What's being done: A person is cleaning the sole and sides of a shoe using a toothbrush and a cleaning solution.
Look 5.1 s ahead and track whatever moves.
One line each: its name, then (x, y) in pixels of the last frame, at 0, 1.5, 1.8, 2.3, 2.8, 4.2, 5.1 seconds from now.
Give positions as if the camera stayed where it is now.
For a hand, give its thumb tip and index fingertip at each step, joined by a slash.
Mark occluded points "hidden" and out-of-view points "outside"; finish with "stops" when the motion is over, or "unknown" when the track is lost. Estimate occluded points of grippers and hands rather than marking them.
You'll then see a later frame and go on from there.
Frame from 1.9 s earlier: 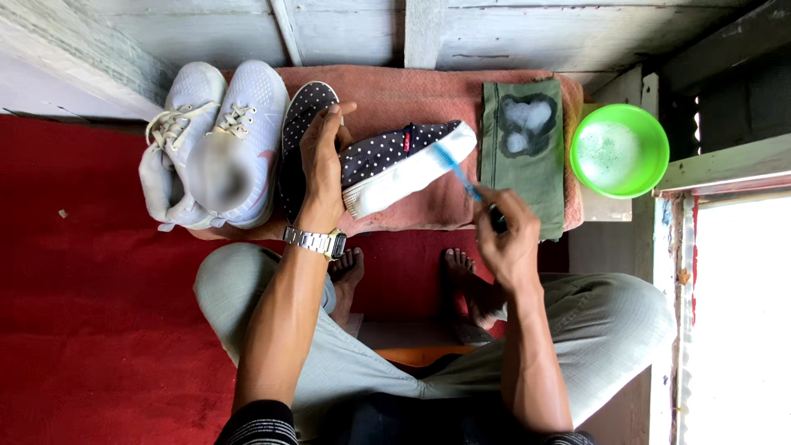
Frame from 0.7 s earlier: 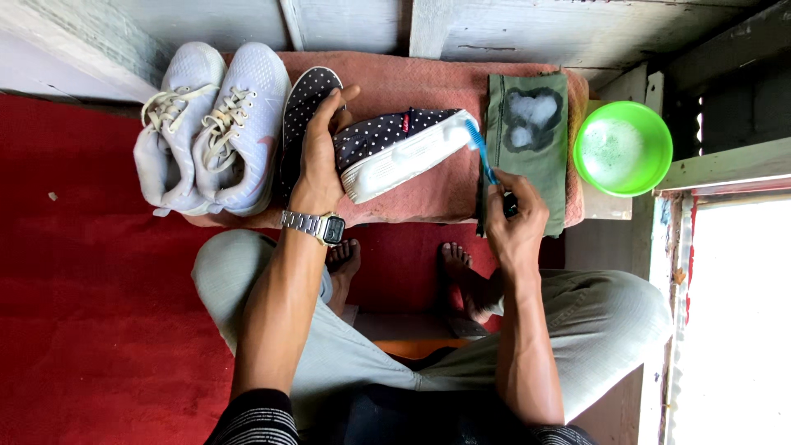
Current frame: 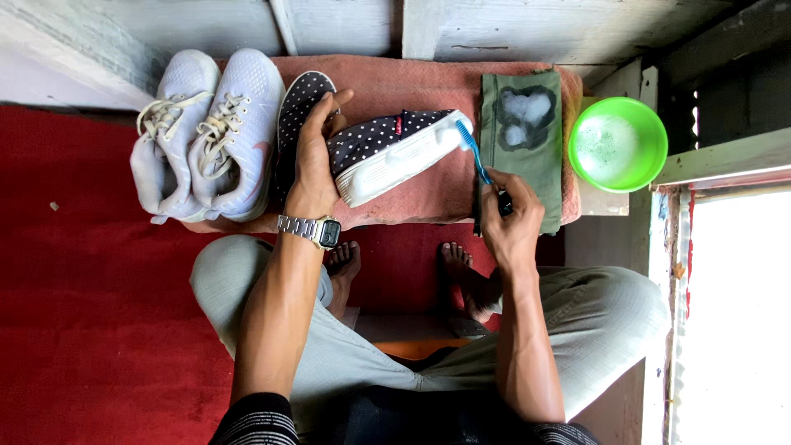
blue toothbrush: (482, 166) (488, 156) (488, 155) (490, 156) (455, 172) (438, 198) (497, 167)
left hand: (333, 99)/(351, 94) (335, 99)/(354, 96) (337, 101)/(355, 100) (336, 100)/(353, 97) (333, 100)/(351, 96) (345, 100)/(364, 97) (331, 104)/(358, 110)
right hand: (489, 187)/(482, 173) (496, 176)/(489, 165) (497, 174)/(492, 162) (500, 174)/(495, 161) (467, 194)/(460, 195) (454, 225)/(448, 230) (501, 190)/(494, 181)

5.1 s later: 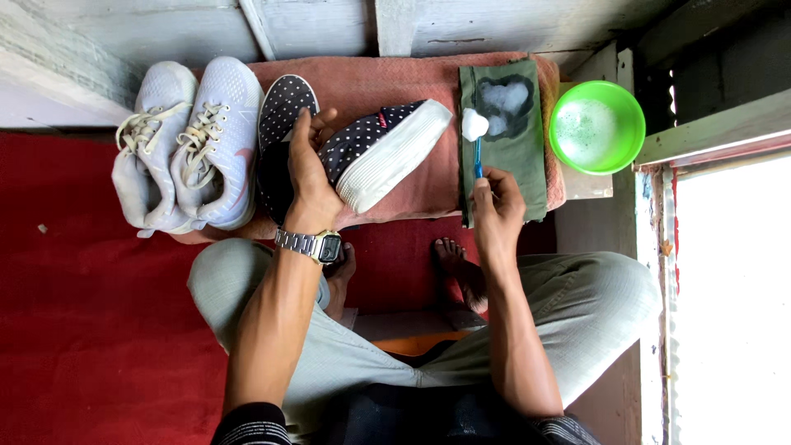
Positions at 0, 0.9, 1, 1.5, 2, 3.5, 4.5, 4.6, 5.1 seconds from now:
blue toothbrush: (478, 159) (515, 151) (519, 154) (536, 170) (513, 161) (435, 170) (458, 152) (456, 152) (440, 160)
right hand: (483, 182)/(476, 173) (522, 175)/(522, 156) (526, 183)/(526, 163) (541, 200)/(545, 182) (519, 184)/(515, 169) (460, 198)/(451, 204) (458, 178)/(455, 171) (458, 178)/(454, 171) (437, 185)/(440, 176)

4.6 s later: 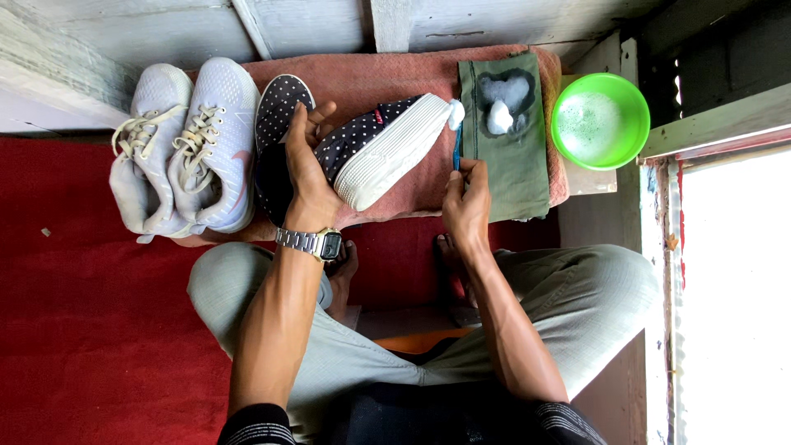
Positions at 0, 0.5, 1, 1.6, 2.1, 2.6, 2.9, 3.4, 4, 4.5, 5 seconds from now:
blue toothbrush: (457, 148) (441, 157) (397, 196) (448, 179) (404, 215) (419, 190) (401, 209) (458, 168) (504, 150) (528, 163) (521, 202)
right hand: (460, 175)/(456, 168) (439, 183)/(441, 174) (402, 226)/(400, 219) (465, 203)/(455, 192) (432, 238)/(421, 244) (420, 217)/(418, 202) (403, 231)/(401, 216) (460, 196)/(463, 180) (508, 187)/(502, 168) (528, 190)/(534, 183) (517, 230)/(534, 221)

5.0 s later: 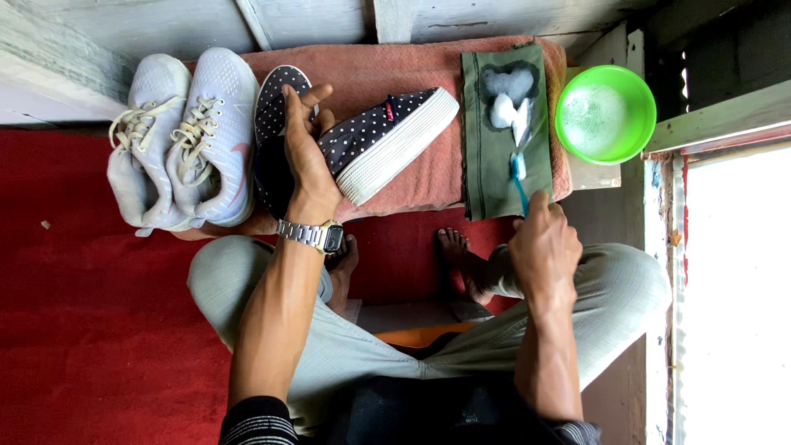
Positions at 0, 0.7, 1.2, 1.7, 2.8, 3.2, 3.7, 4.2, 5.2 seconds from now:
navy polka-dot slip-on shoe: (388, 141) (391, 144) (407, 137) (406, 135) (403, 131) (392, 137) (399, 134) (402, 150) (393, 159)
blue toothbrush: (523, 195) (527, 174) (522, 154) (563, 133) (591, 140) (600, 136) (600, 107) (504, 137) (482, 133)
left hand: (286, 88)/(330, 91) (284, 83)/(338, 85) (412, 157)/(421, 165) (429, 167)/(411, 152) (366, 118)/(396, 96) (375, 141)/(400, 127) (364, 127)/(382, 107) (433, 167)/(432, 143) (455, 175)/(440, 147)
right hand: (518, 223)/(535, 214) (546, 201)/(542, 197) (541, 183)/(532, 178) (574, 169)/(573, 160) (598, 165)/(601, 159) (605, 160)/(607, 153) (602, 146)/(602, 130) (516, 165)/(516, 157) (496, 165)/(494, 156)

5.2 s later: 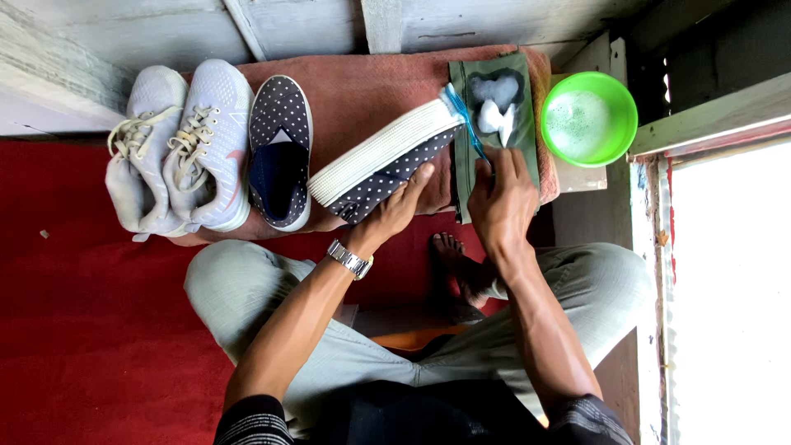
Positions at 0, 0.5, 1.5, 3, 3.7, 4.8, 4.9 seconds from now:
navy polka-dot slip-on shoe: (384, 157) (385, 155) (384, 157) (395, 143) (397, 153) (388, 139) (388, 139)
blue toothbrush: (471, 131) (443, 146) (452, 139) (473, 156) (448, 159) (618, 93) (604, 116)
left hand: (445, 172)/(430, 146) (427, 172)/(420, 159) (427, 182)/(426, 160) (382, 128)/(396, 141) (386, 128)/(391, 154) (379, 106)/(391, 125) (380, 106)/(392, 125)
right hand: (484, 162)/(483, 154) (465, 178)/(458, 176) (466, 166)/(465, 154) (492, 163)/(488, 168) (461, 165)/(469, 172) (626, 126)/(627, 122) (618, 133)/(616, 132)

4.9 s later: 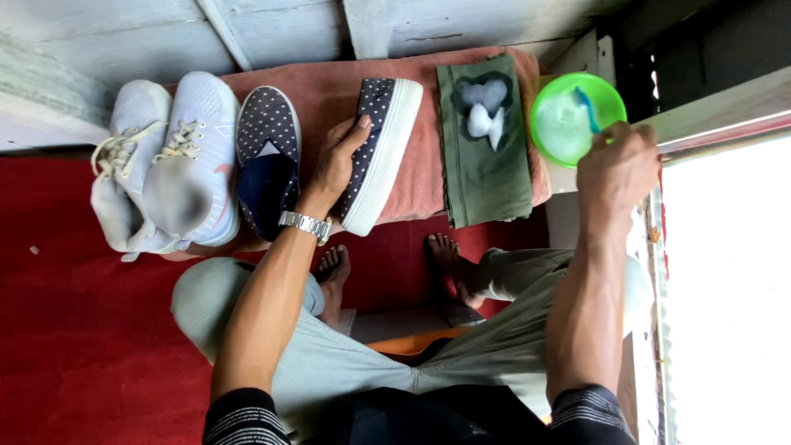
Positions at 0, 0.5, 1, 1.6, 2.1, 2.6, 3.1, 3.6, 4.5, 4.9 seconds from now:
blue toothbrush: (592, 121) (587, 147) (605, 137) (596, 128) (450, 161) (428, 160) (438, 145) (442, 141) (456, 117) (452, 125)
right hand: (606, 138)/(604, 137) (613, 163)/(606, 173) (633, 167)/(623, 171) (618, 150)/(607, 154) (467, 174)/(467, 168) (450, 178)/(449, 173) (455, 158)/(455, 161) (459, 155)/(459, 156) (475, 130)/(475, 137) (468, 140)/(471, 141)

